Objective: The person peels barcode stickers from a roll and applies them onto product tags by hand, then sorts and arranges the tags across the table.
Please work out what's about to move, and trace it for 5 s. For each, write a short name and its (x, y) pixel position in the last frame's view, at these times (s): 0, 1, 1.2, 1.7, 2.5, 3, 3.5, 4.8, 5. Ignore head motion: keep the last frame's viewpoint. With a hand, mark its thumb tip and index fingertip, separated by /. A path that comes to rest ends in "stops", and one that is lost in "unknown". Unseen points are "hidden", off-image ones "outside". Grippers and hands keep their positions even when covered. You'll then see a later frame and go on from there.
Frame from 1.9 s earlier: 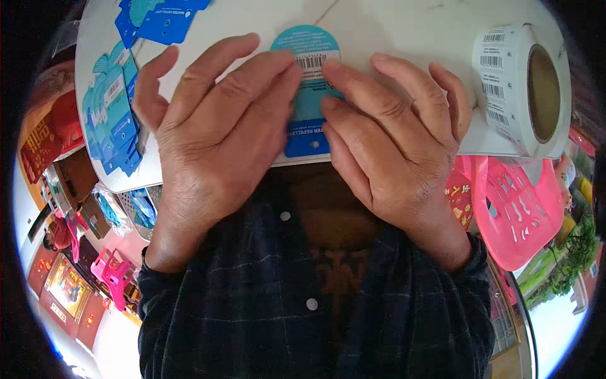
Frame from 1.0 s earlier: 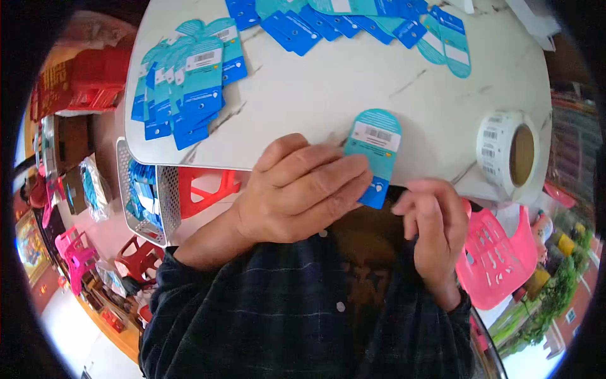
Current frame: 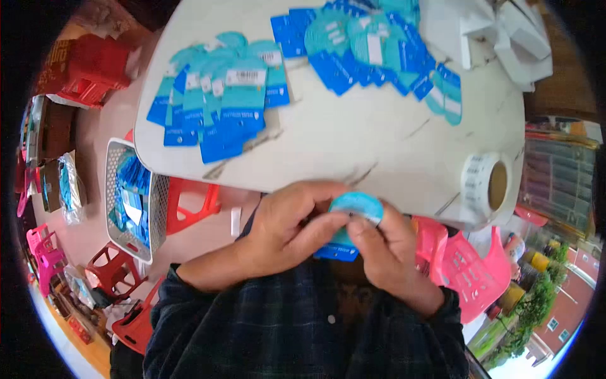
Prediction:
teal and blue tag with barcode sticker: (348, 226) (208, 102) stops
pair of teal and blue tags: (444, 94) (444, 94) (444, 94) (444, 91) (446, 87) (447, 87) (450, 91) (445, 144) (445, 144)
left hand: (334, 219)/(345, 192) (197, 101)/(192, 79) (250, 101)/(248, 74) (371, 95)/(379, 72) (391, 158)/(399, 138) (389, 165)/(400, 142) (389, 171)/(398, 150) (391, 166)/(396, 147) (394, 166)/(395, 149)
right hand: (350, 224)/(340, 210) (443, 127)/(450, 114) (446, 106)/(458, 92) (428, 107)/(449, 90) (436, 107)/(447, 95) (447, 98)/(454, 94) (449, 94)/(455, 88) (400, 56)/(387, 14) (403, 59)/(392, 18)

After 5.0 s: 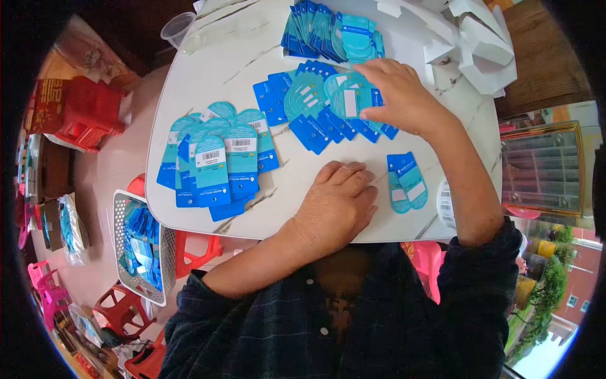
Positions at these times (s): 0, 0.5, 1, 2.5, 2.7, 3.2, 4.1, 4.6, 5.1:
small bunch of teal and blue tags: (358, 99) (384, 100) (420, 159) (405, 183) stops
few teal and blue tags: hidden hidden (379, 104) (386, 106) (392, 109) (390, 86) (387, 185) (414, 179) (417, 181)
single teal and blue tag: hidden hidden hidden hidden hidden hidden (384, 182) (364, 177) (367, 183)
left hand: (371, 206)/(370, 192) (367, 208)/(373, 190) (370, 207)/(372, 192) (369, 209)/(373, 192) (368, 208)/(373, 191) (368, 209)/(374, 192) (345, 185)/(344, 148) (360, 215)/(370, 205) (363, 216)/(371, 190)
right hand: (372, 107)/(359, 68) (387, 103)/(391, 90) (424, 159)/(423, 149) (380, 125)/(390, 99) (387, 120)/(395, 105) (407, 105)/(411, 104) (412, 194)/(409, 187) (415, 184)/(418, 170) (413, 193)/(426, 168)

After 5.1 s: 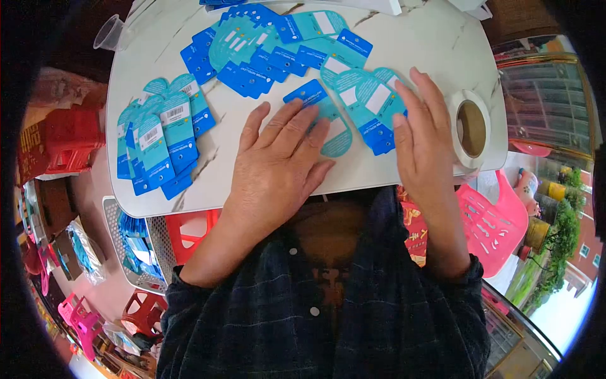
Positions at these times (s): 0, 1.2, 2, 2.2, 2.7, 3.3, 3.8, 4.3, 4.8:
small bunch of teal and blue tags: (365, 110) (353, 104) (344, 115) stops
single teal and blue tag: (320, 117) (308, 122) stops
single teal and blue tag: (345, 57) (345, 57) (343, 54) (340, 57) (385, 53) (368, 110) stops
thin bunch of teal and blue tags: (312, 26) (312, 26) (312, 26) (312, 26) (312, 26) (312, 26) (320, 24) (339, 31) (340, 33)
left hand: (325, 160)/(326, 126) (336, 172)/(331, 135) (346, 181)/(350, 143) (346, 182)/(351, 144) (346, 182)/(350, 147) stops
right hand: (388, 122)/(397, 87) (360, 125)/(375, 88) (351, 53)/(354, 30) (355, 51)/(354, 33) (409, 60)/(407, 41) (411, 103)/(427, 103) (335, 24)/(358, 20) (362, 28)/(361, 9) (373, 30)/(328, 13)

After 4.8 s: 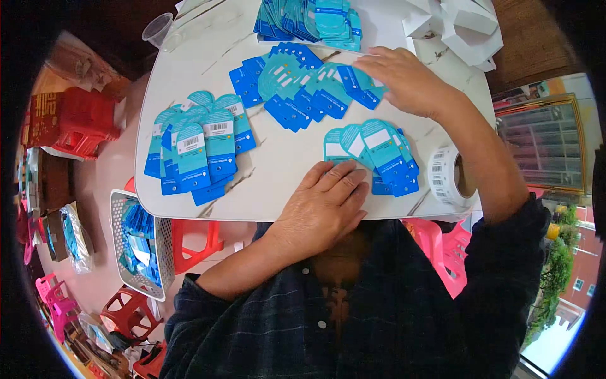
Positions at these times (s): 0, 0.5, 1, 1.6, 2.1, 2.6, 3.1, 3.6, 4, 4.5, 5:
small bunch of teal and blue tags: (365, 156) (365, 156) (365, 156) (365, 156) (378, 157) (390, 158) (396, 148) stops
thin bunch of teal and blue tags: (366, 83) (380, 84) (383, 84) (393, 134) (366, 155) (359, 152) (392, 143) (396, 143) (397, 146) (392, 144) (389, 146)
right hand: (394, 84)/(360, 64) (401, 99)/(381, 72) (396, 100)/(387, 72) (395, 122)/(392, 118) (376, 157)/(367, 139) (383, 177)/(409, 141) (389, 170)/(414, 141) (401, 168)/(415, 145) (404, 167)/(416, 147) (403, 170)/(412, 153) (409, 177)/(419, 159)

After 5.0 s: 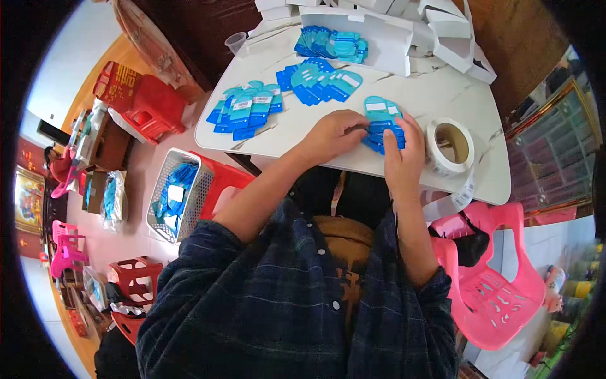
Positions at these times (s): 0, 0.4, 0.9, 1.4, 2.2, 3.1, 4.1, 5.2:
few teal and blue tags: (343, 86) (343, 86) (343, 86) (342, 88) (352, 96) (356, 126) stops
few teal and blue tags: hidden hidden hidden hidden (322, 96) (322, 96) (325, 102) (335, 115)
fanned stack of teal and blue tags: (309, 76) (309, 76) (309, 76) (309, 76) (309, 76) (309, 76) (325, 78) (329, 81)
left hand: (362, 136)/(367, 126) (355, 133)/(361, 125) (343, 92)/(329, 75) (344, 93)/(327, 77) (347, 105)/(347, 86) (326, 102)/(312, 83) (330, 100)/(314, 86) (337, 128)/(335, 115)
right hand: (388, 134)/(396, 122) (387, 138)/(395, 123) (376, 148)/(380, 129) (376, 154)/(376, 139) (380, 152)/(380, 137) (381, 149)/(383, 128) (377, 147)/(379, 131) unknown

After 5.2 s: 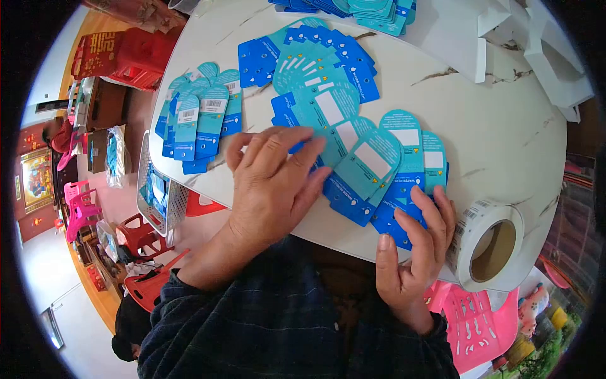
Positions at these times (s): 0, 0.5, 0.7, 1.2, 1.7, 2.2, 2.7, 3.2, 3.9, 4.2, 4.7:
thin bunch of teal and blue tags: (404, 163) (404, 163) (417, 170) (422, 171) (440, 171) stops
few teal and blue tags: (365, 172) (370, 179) (380, 185) (379, 184) (391, 184) (413, 192) stops
few teal and blue tags: (331, 145) (339, 141) (356, 150) (360, 150) (370, 168) (393, 178) (386, 176) stops
fanned stack of teal and blue tags: (320, 68) (320, 68) (320, 68) (320, 68) (320, 68) (320, 68) (320, 68) (327, 75) (327, 61) (326, 60) (335, 108)
left hand: (328, 178)/(329, 154) (331, 186)/(334, 158) (337, 189)/(339, 160) (337, 182)/(338, 153) (357, 201)/(365, 174) (381, 202)/(394, 174) (326, 145)/(327, 120) (332, 92)/(291, 45) (330, 79)/(302, 38) (328, 74)/(313, 40) (290, 102)/(317, 86)

